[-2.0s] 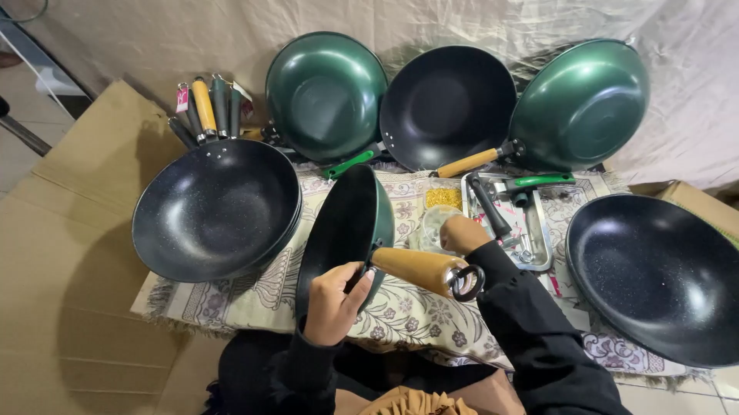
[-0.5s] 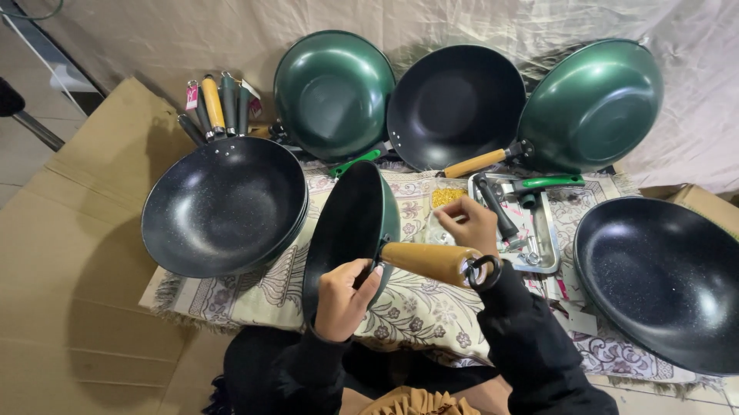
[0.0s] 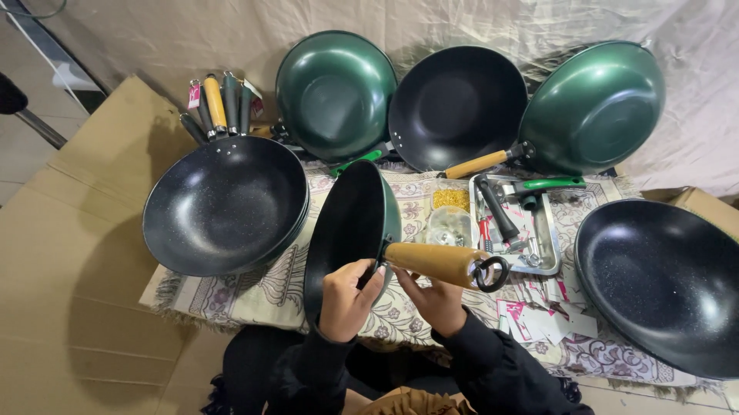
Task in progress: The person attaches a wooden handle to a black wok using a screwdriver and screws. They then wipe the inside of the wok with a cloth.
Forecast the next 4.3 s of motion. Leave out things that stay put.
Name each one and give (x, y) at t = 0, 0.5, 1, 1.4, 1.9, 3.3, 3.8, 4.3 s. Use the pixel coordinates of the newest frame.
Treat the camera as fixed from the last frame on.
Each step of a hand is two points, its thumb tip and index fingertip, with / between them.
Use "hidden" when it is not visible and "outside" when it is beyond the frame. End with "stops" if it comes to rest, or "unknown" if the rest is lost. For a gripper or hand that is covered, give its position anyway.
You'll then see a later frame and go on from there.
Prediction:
right hand: (396, 270)/(402, 255) (394, 274)/(397, 265) (393, 274)/(400, 258) (392, 278)/(398, 264) (395, 277)/(391, 263) (395, 275)/(393, 260) (395, 287)/(398, 272) (397, 289)/(402, 268)

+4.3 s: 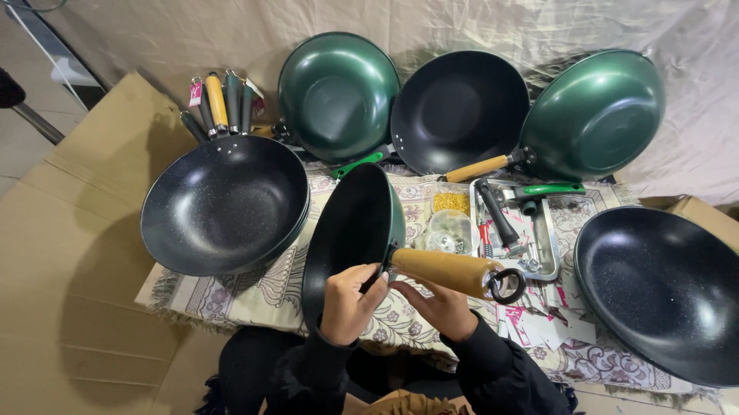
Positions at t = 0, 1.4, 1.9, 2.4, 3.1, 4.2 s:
left hand: (387, 281)/(387, 276) (390, 286)/(392, 267) (391, 287)/(392, 263) (393, 283)/(395, 263) (358, 272)/(351, 260) (340, 278)/(338, 266)
right hand: (397, 291)/(403, 269) (395, 279)/(399, 270) (396, 280)/(400, 275) (397, 277)/(397, 274) (383, 305)/(375, 284) (441, 243)/(438, 243)

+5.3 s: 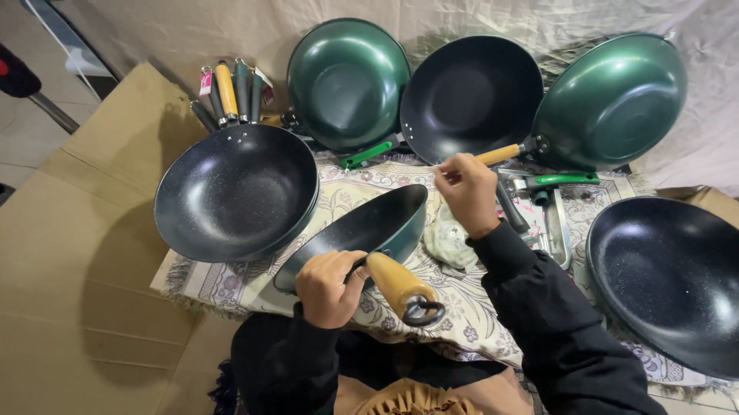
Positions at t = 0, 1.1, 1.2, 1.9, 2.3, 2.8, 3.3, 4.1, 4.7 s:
small silver screw: (436, 169) (379, 250) (380, 250) (381, 253) (381, 248) (382, 242) (393, 238) hidden hidden
left hand: (375, 259)/(370, 261) (377, 265)/(373, 266) (379, 264)/(373, 266) (384, 269)/(377, 268) (380, 267)/(373, 267) (375, 266)/(376, 253) (400, 265)/(394, 249) (393, 262)/(389, 238) (394, 265)/(389, 242)
right hand: (438, 173)/(443, 172) (385, 251)/(382, 252) (386, 251)/(383, 253) (388, 252)/(383, 255) (386, 246)/(386, 250) (387, 247)/(383, 241) (390, 240)/(391, 234) (462, 223)/(465, 221) (463, 239)/(464, 236)

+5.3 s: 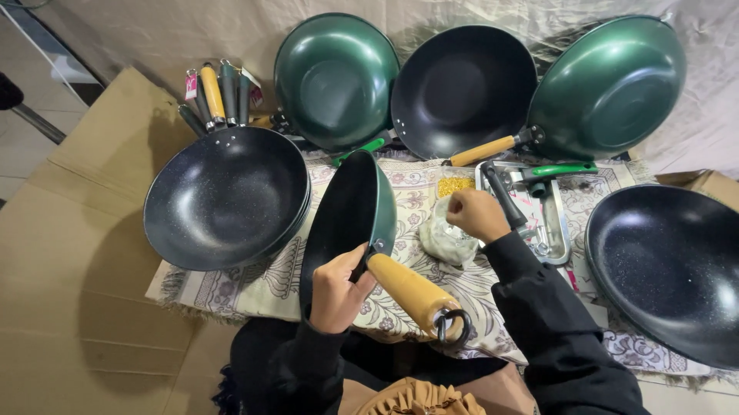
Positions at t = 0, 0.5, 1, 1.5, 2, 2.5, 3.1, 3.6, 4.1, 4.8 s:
small silver nut: (448, 218) (388, 243) (385, 247) (384, 245) (386, 245) (385, 246) (387, 244) (391, 248) hidden hidden
right hand: (450, 217)/(455, 212) (391, 245)/(394, 240) (385, 251)/(390, 249) (388, 247)/(386, 246) (388, 249)/(390, 245) (399, 244)/(386, 246) (392, 250)/(388, 247) (394, 255)/(392, 245) (397, 247)/(390, 247) (389, 261)/(387, 250)

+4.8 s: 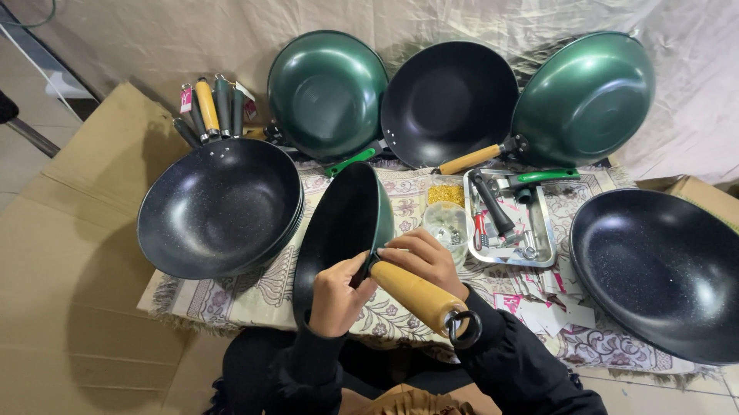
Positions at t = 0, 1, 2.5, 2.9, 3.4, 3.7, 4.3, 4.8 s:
black wok with green exterior and wooden handle: (343, 239) (341, 239) (341, 233) (338, 236) (338, 235) (346, 234) (370, 261) (375, 270)
small clear round plastic container: (445, 222) (445, 222) (439, 222) (408, 203) (382, 164) stops
left hand: (380, 275)/(377, 253) (380, 278)/(372, 250) (383, 273)/(382, 239) (383, 274)/(381, 241) (384, 270)/(379, 238) (395, 262)/(393, 230) (436, 249)/(443, 220) (376, 206)/(367, 179)
right hand: (379, 261)/(376, 251) (380, 261)/(379, 249) (438, 248)/(438, 241) (406, 228)/(400, 218) (379, 186)/(382, 167) (402, 238)/(407, 204) (434, 230)/(430, 238) (427, 227)/(433, 225)

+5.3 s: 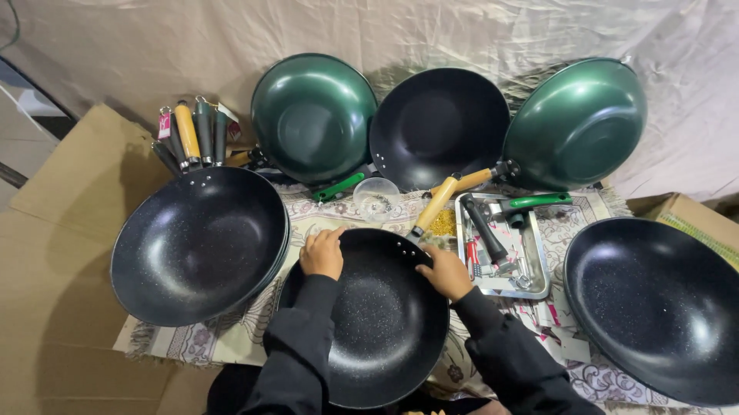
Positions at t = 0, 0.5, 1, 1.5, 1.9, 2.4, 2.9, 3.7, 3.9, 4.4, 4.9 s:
black wok with green exterior and wooden handle: (365, 316) (366, 313) (382, 306) (392, 300) stops
red and black screwdriver: (472, 254) (472, 254) (472, 254) (471, 249) (470, 245) (489, 245) (481, 239) (384, 267) stops
left hand: (340, 240)/(342, 232) (331, 244)/(338, 230) (326, 256)/(324, 238) (331, 257)/(323, 243) (353, 254)/(336, 231) (503, 237)/(492, 219) (489, 239)/(476, 217) (388, 262)/(385, 253) (383, 262)/(380, 255) stops
right hand: (418, 269)/(423, 250) (427, 280)/(435, 262) (424, 257)/(431, 238) (424, 243)/(425, 224) (461, 223)/(469, 217) (479, 249)/(490, 247) (478, 246)/(481, 246) (379, 267)/(389, 264) stops

